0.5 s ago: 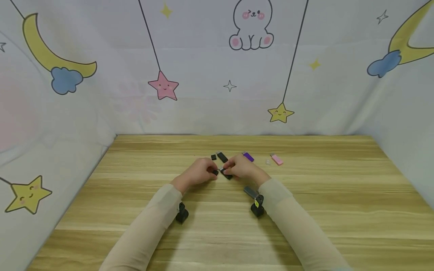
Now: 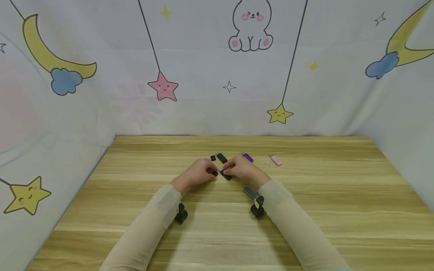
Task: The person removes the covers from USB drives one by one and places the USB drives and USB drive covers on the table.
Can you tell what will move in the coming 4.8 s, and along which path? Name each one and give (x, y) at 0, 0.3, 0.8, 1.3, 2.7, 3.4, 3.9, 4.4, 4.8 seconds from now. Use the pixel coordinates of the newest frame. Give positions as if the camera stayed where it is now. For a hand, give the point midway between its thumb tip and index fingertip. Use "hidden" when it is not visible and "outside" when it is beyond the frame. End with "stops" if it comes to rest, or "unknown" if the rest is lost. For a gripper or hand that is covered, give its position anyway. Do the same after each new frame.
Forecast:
gray USB drive: (250, 193) (250, 193) (250, 193) (250, 193) (249, 193) (250, 196) (250, 192) (243, 185) (240, 181)
clear USB cover: hidden (257, 199) (257, 199) (257, 199) (255, 198) (256, 200) (256, 196) (251, 186) (248, 178)
left hand: (214, 174) (214, 173) (221, 171) (231, 179) (245, 191) (246, 196) (246, 192) (239, 186) (237, 184)
right hand: (220, 170) (221, 167) (228, 167) (241, 176) (250, 197) (249, 198) (250, 193) (246, 186) (242, 178)

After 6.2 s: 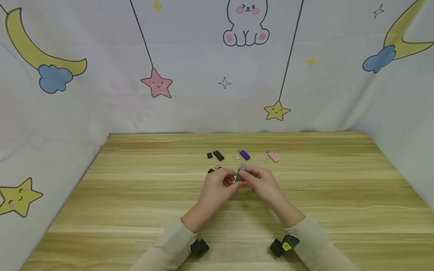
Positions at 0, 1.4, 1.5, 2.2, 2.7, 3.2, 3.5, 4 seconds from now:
gray USB drive: (240, 175) (244, 203) (244, 203) (242, 204) (242, 205) (242, 204) (243, 201) (247, 190)
clear USB cover: (243, 166) (237, 198) (237, 198) (234, 200) (235, 201) (234, 200) (235, 196) (235, 186)
left hand: (237, 178) (237, 199) (237, 199) (235, 200) (234, 201) (234, 199) (234, 197) (234, 186)
right hand: (236, 172) (235, 200) (234, 200) (232, 201) (232, 202) (232, 200) (233, 197) (237, 187)

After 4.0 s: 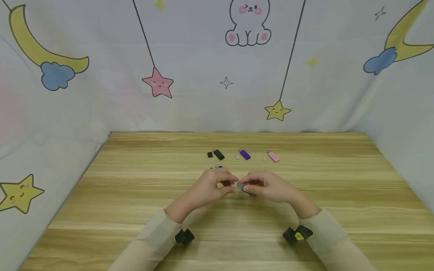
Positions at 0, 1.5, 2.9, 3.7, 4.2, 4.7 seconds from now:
gray USB drive: (247, 189) (257, 156) (256, 165) (254, 167) stops
clear USB cover: (235, 185) (239, 159) (244, 163) (244, 166) stops
left hand: (234, 185) (238, 160) (241, 162) (240, 169) stops
right hand: (238, 186) (249, 151) (248, 160) (246, 163) stops

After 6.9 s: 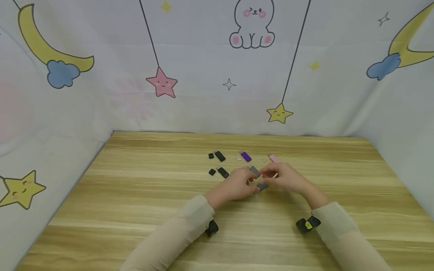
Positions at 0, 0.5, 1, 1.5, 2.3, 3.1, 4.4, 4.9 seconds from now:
gray USB drive: (262, 186) (261, 187) (260, 186) (260, 187) (261, 187) (256, 184) (246, 204) (245, 204)
clear USB cover: hidden hidden (254, 188) (254, 188) (255, 189) (248, 184) (239, 206) (238, 205)
left hand: (255, 184) (255, 188) (252, 191) (252, 191) (252, 190) (246, 185) (240, 205) (240, 205)
right hand: (255, 176) (255, 181) (256, 182) (255, 185) (254, 188) (248, 185) (236, 205) (236, 206)

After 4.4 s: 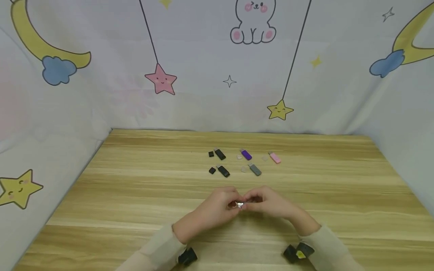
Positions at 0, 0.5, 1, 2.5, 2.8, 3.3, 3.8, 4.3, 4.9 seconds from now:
gray USB drive: (247, 203) (246, 203) (245, 205) (245, 204) (244, 204) (251, 196) (266, 182) (279, 169) (288, 168)
clear USB cover: (240, 205) (239, 204) (238, 206) (237, 205) (236, 204) (243, 196) (252, 181) (259, 168) (266, 167)
left hand: (240, 204) (240, 204) (239, 206) (236, 205) (236, 204) (242, 196) (251, 182) (258, 169) (264, 167)
right hand: (237, 204) (237, 204) (236, 206) (235, 205) (235, 203) (243, 196) (259, 183) (271, 169) (277, 162)

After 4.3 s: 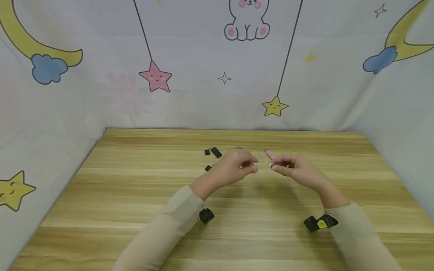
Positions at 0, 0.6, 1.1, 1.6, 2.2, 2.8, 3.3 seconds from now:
gray USB drive: (275, 166) (284, 165) (283, 166) (282, 169) (282, 171) stops
clear USB cover: (255, 166) (262, 164) (269, 168) (270, 174) (272, 176) stops
left hand: (253, 166) (260, 165) (267, 168) (267, 174) (268, 176) stops
right hand: (267, 166) (272, 159) (273, 161) (273, 164) stops

